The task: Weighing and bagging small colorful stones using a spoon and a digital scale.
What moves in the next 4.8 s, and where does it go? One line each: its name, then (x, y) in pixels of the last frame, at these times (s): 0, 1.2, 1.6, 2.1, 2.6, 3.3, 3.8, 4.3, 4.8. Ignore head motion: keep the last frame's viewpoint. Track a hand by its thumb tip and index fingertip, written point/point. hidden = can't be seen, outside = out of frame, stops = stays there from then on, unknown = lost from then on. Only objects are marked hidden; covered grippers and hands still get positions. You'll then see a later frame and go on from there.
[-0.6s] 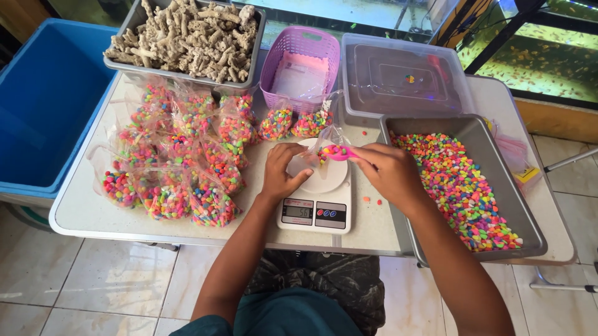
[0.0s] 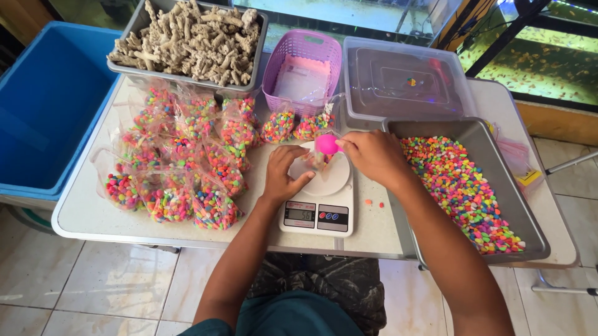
pink plastic spoon: (333, 144) (455, 151) (431, 172) (480, 159) (453, 169) (428, 173) (437, 169) (439, 165) (428, 152)
left hand: (316, 174)/(309, 152) (310, 162)/(310, 155) stops
right hand: (343, 143)/(342, 147) (461, 160)/(461, 161) (435, 174)/(427, 174) (484, 171)/(487, 167) (457, 178)/(459, 180) (430, 176)/(426, 171) (443, 173)/(439, 171) (443, 168)/(446, 167) (429, 161)/(433, 151)

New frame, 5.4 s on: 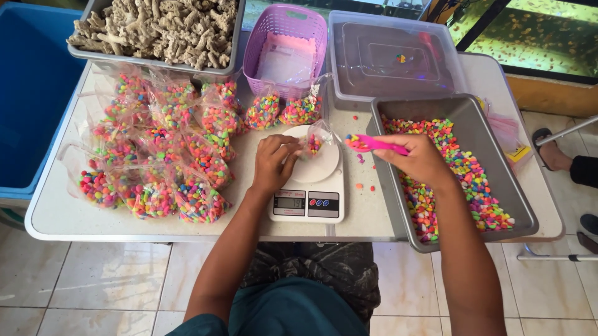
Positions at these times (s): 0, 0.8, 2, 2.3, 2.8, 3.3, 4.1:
pink plastic spoon: (372, 144) (323, 134) (346, 108) (348, 107) (338, 111) (343, 108) (345, 105)
left hand: (301, 150)/(302, 148) (297, 146)/(299, 145) (296, 132)/(301, 115) (315, 136)/(313, 118) (311, 149)/(302, 141) (303, 142)/(293, 137) (298, 156)/(297, 139)
right hand: (379, 152)/(373, 139) (338, 132)/(345, 154) (339, 132)/(349, 137) (329, 133)/(349, 135) (335, 137)/(341, 137) (336, 134)/(343, 134) (340, 132)/(344, 133)

